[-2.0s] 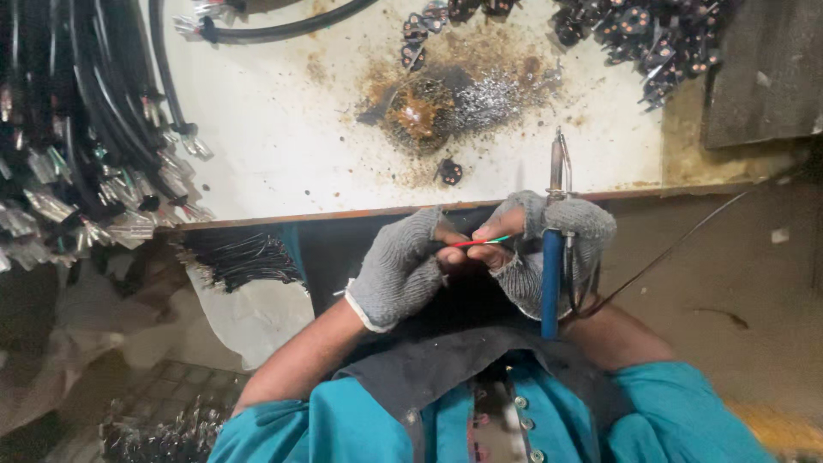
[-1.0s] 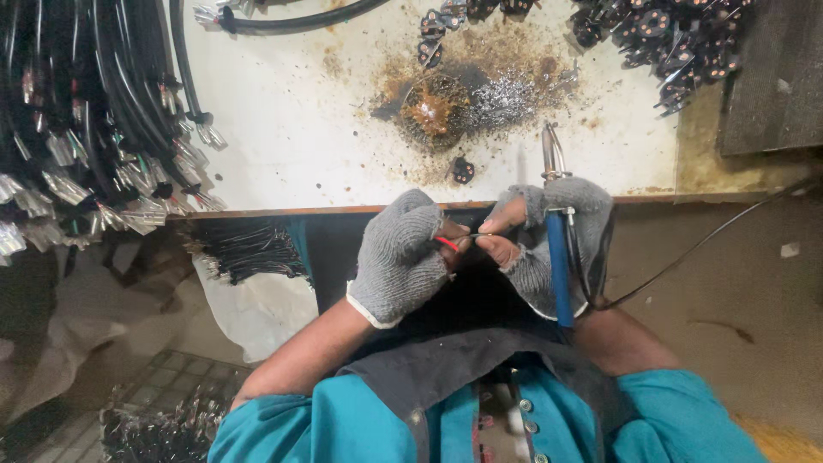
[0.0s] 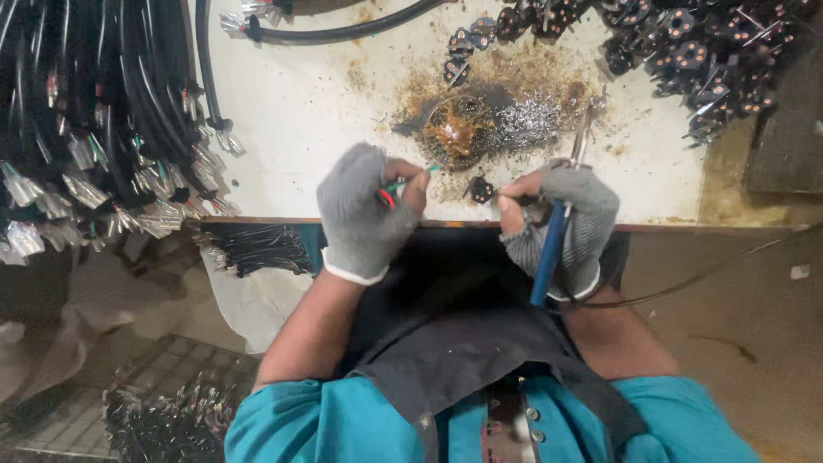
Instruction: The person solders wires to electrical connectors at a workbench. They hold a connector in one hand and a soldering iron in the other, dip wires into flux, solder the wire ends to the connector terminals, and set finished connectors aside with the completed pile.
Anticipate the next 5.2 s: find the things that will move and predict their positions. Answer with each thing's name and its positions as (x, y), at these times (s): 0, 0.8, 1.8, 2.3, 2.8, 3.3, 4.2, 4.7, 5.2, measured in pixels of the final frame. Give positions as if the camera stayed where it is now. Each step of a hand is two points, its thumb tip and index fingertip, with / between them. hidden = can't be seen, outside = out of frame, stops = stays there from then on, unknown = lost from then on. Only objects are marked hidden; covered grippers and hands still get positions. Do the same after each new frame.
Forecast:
blue-handled soldering iron: (559, 212) (530, 221) (560, 215) (557, 159) (525, 154) (515, 161) (537, 143) (432, 160) (398, 166)
cable with red, green and white wires: (392, 193) (395, 159) (410, 235) (424, 233) (440, 238) (446, 240) (451, 244) hidden hidden
round black connector: (480, 189) (479, 190) (490, 198) (481, 147) (461, 131) (461, 138) (427, 155) (308, 186) (277, 199)
amber lump of flux: hidden hidden hidden hidden (444, 139) (447, 145) (407, 170) (285, 204) (255, 217)
left hand: (426, 178)/(415, 183) (424, 149)/(410, 146) (430, 232)/(429, 223) (443, 216)/(433, 218) (454, 227)/(445, 213) (453, 231)/(441, 215) (453, 233)/(443, 224) (437, 206)/(440, 179) (383, 161)/(414, 130)
right hand: (498, 193)/(513, 188) (485, 207)/(507, 190) (480, 205)/(506, 189) (485, 147)/(494, 138) (477, 142)/(479, 142) (473, 150)/(468, 137) (446, 163)/(444, 144) (332, 198)/(329, 175) (314, 216)/(313, 191)

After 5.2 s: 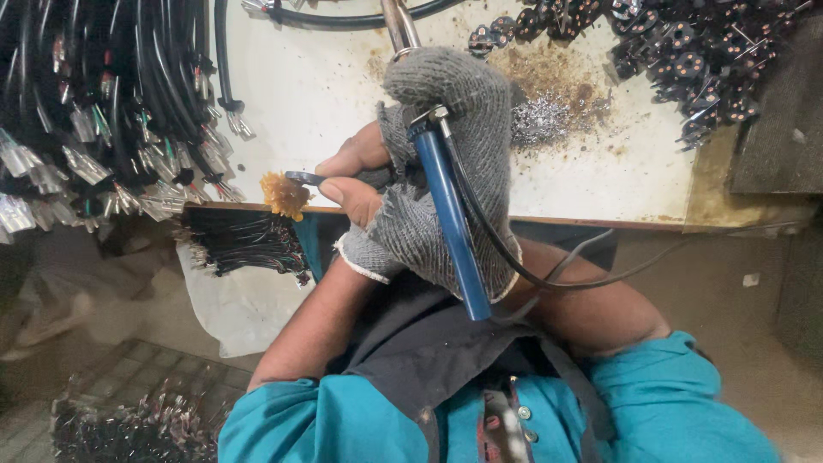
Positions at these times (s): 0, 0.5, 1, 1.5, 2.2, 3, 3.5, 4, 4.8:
blue-handled soldering iron: (431, 149) (465, 151) (418, 202) (379, 217) (375, 221) (376, 218) (378, 214) (449, 220) (607, 60)
round black connector: (305, 177) (321, 186) (291, 231) (268, 244) (269, 252) (272, 250) (278, 253) hidden hidden
amber lump of flux: (284, 194) (297, 204) (267, 246) (248, 258) (251, 269) (258, 269) (264, 274) hidden hidden
left hand: (396, 152)/(424, 124) (415, 161)/(438, 128) (321, 185)/(362, 152) (279, 222)/(315, 193) (247, 244)/(294, 184) (229, 230)/(308, 239) (278, 232)/(317, 214) (450, 220)/(440, 208) (465, 203)/(449, 204)
right hand: (345, 195)/(344, 170) (333, 217)/(332, 192) (324, 240)/(323, 214) (292, 257)/(294, 237) (353, 266)/(358, 230) (304, 258)/(297, 248) (309, 262)/(302, 249) (357, 252)/(358, 195) (571, 53)/(592, 31)

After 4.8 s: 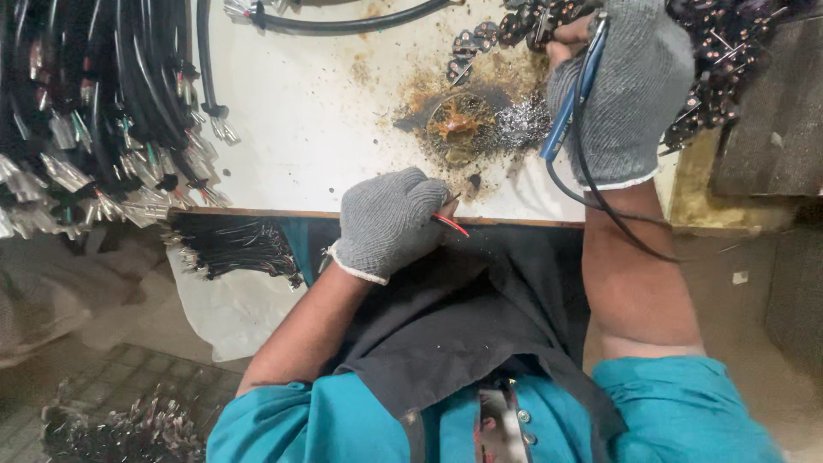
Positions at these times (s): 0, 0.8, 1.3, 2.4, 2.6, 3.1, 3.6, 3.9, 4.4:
blue-handled soldering iron: (589, 64) (542, 218) (543, 205) (526, 213) (526, 213) (552, 226) (547, 251) (534, 263) (526, 278)
cable with red, green and white wires: (446, 220) (436, 227) (433, 232) (402, 171) (411, 172) (442, 232) (450, 235) (458, 232) (462, 226)
round black connector: hidden (498, 188) (484, 185) (476, 189) stops
left hand: (452, 206)/(437, 207) (451, 211)/(433, 214) (444, 221)/(435, 214) (436, 162)/(421, 161) (442, 161)/(425, 160) (464, 219)/(454, 214) (465, 215)/(448, 209) (463, 221)/(450, 211) (462, 229)/(457, 203)
right hand: (554, 58)/(574, 36) (495, 199)/(515, 188) (488, 201)/(504, 180) (480, 202)/(499, 198) (480, 200)/(496, 196) (493, 251)/(503, 204) (515, 271)/(520, 227) (502, 259)/(503, 240) (506, 278)/(505, 256)

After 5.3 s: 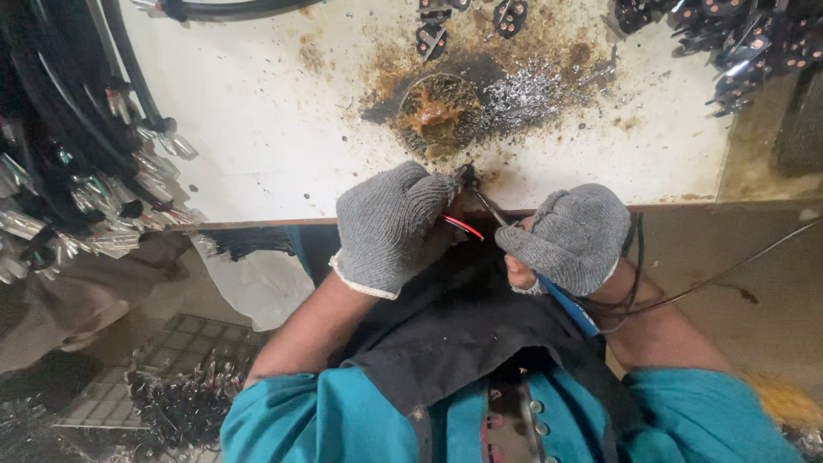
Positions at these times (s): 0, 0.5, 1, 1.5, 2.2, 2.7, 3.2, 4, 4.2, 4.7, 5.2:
blue-handled soldering iron: (532, 264) (539, 259) (530, 257) (529, 257) (535, 254) (540, 253) (536, 255) (565, 205) (541, 214) (531, 212) (543, 224)
left hand: (460, 229)/(447, 200) (458, 227)/(446, 198) (456, 222)/(447, 200) (461, 222)/(445, 203) (462, 200)/(447, 199) (462, 199)/(443, 202) (462, 200)/(445, 201) (460, 188)/(446, 198) (462, 197)/(448, 198) (466, 214)/(451, 203) (461, 205)/(448, 201)
right hand: (515, 255)/(504, 239) (513, 252)/(509, 229) (513, 265)/(499, 237) (497, 241)/(504, 236) (510, 241)/(508, 225) (509, 247)/(509, 227) (507, 238)/(515, 223) (508, 199)/(499, 174) (495, 197)/(484, 173) (495, 193)/(483, 174) (498, 202)/(490, 186)

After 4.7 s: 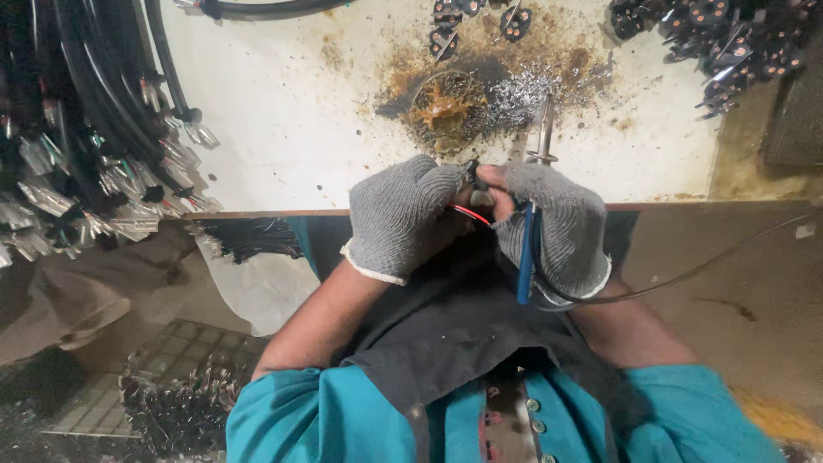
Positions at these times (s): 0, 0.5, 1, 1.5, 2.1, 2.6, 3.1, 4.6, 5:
blue-handled soldering iron: (534, 206) (545, 217) (556, 223) (568, 214) (580, 216) (551, 223) (560, 216) (545, 221) (544, 219)
cable with red, green and white wires: (467, 211) (465, 209) (469, 208) (465, 215) (473, 219) (470, 221) (464, 223) (395, 156) (393, 156)
round black connector: (472, 174) (473, 174) (474, 173) (470, 177) (474, 183) (473, 183) (470, 179) (384, 101) (376, 99)
left hand: (471, 210)/(457, 197) (467, 200)/(455, 195) (473, 204)/(454, 196) (471, 237)/(473, 198) (466, 222)/(456, 224) (461, 227)/(450, 223) (468, 236)/(463, 225) (423, 152)/(407, 154) (420, 149)/(405, 154)
right hand: (499, 188)/(488, 169) (502, 196)/(495, 180) (477, 222)/(488, 195) (490, 210)/(495, 202) (501, 228)/(527, 197) (478, 220)/(486, 216) (485, 227)/(494, 218) (480, 201)/(490, 199) (483, 202)/(491, 202)

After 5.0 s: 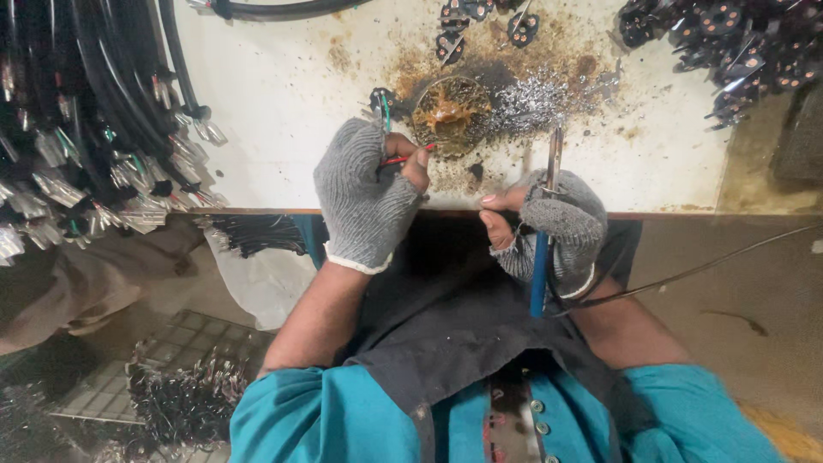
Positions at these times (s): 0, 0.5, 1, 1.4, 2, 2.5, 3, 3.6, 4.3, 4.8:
blue-handled soldering iron: (545, 225) (548, 224) (554, 221) (558, 236) (520, 222) (516, 225) (513, 228) (527, 270) (522, 269) (519, 267)
cable with red, green and white wires: (396, 157) (399, 157) (395, 155) (445, 254) (441, 205) (448, 201) (448, 199) stops
round black connector: (381, 100) (384, 101) (375, 98) (475, 216) (462, 194) stops
left hand: (424, 151)/(408, 155) (427, 153)/(411, 158) (423, 147)/(407, 157) (458, 280)/(442, 266) (448, 218)/(436, 204) (449, 210)/(444, 203) (449, 204)/(442, 198) (455, 210)/(441, 207) (459, 204)/(444, 199) (460, 203)/(445, 198)
right hand: (485, 206)/(493, 206) (490, 208)/(495, 206) (488, 202)/(495, 201) (479, 238)/(490, 202) (466, 204)/(481, 197) (466, 207)/(483, 203) (458, 213)/(479, 199) (502, 258)/(495, 238) (501, 260)/(491, 237) (493, 253)/(488, 244)

